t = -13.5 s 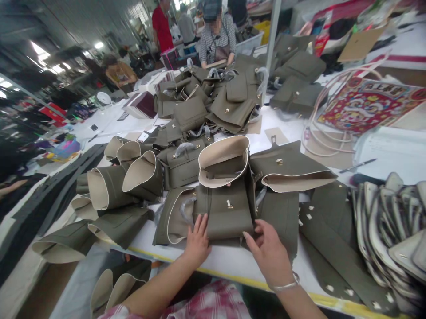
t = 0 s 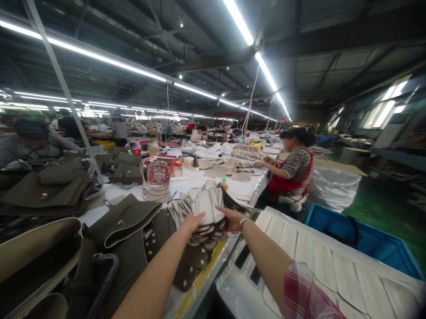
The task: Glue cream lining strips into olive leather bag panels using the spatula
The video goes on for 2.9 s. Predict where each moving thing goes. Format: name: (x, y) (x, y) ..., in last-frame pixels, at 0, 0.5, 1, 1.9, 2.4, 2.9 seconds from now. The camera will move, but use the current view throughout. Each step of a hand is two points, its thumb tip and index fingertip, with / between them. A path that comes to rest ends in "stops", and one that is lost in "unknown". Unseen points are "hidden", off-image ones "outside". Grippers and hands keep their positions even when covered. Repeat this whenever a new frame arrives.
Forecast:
stack of studded cream base panels: (209, 211) (207, 224) (210, 289) outside outside (161, 308)
left hand: (207, 215)/(203, 217) (201, 228)/(199, 216) outside/(178, 306) (115, 310)/(116, 294) outside unknown
right hand: (215, 207)/(214, 218) (211, 253)/(204, 237) (181, 317)/(187, 283) outside (141, 315)/(149, 277) (185, 307)/(183, 294)

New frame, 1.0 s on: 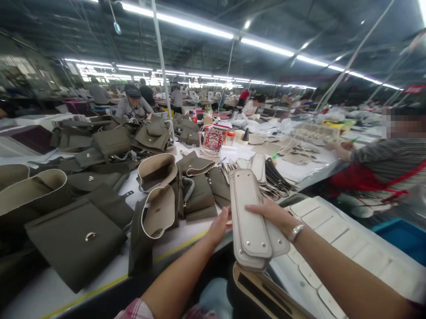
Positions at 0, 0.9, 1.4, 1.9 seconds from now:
stack of studded cream base panels: (253, 217) (202, 254) (212, 230) (218, 217)
left hand: (229, 212)/(237, 210) (201, 203)/(201, 197) (207, 231)/(202, 221) unknown
right hand: (247, 206)/(246, 200) (198, 237)/(202, 230) (210, 212)/(213, 200) (241, 213)/(238, 209)

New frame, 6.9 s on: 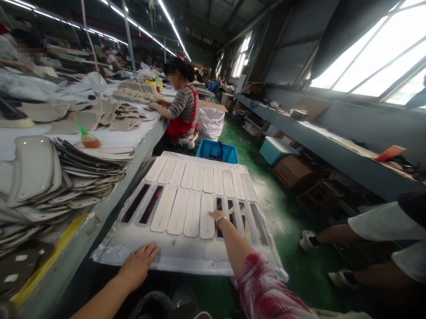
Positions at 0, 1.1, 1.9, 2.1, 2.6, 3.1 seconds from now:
left hand: (138, 272)/(159, 249) outside unknown

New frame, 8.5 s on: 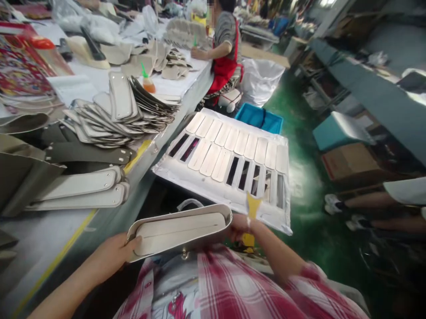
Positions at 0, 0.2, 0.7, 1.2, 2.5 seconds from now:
left hand: (141, 235)/(133, 250) (140, 236)/(134, 251) (133, 237)/(129, 248) (132, 232)/(127, 247) (132, 233)/(133, 248)
right hand: (227, 208)/(229, 224) (223, 208)/(230, 219) (221, 224)/(223, 235) stops

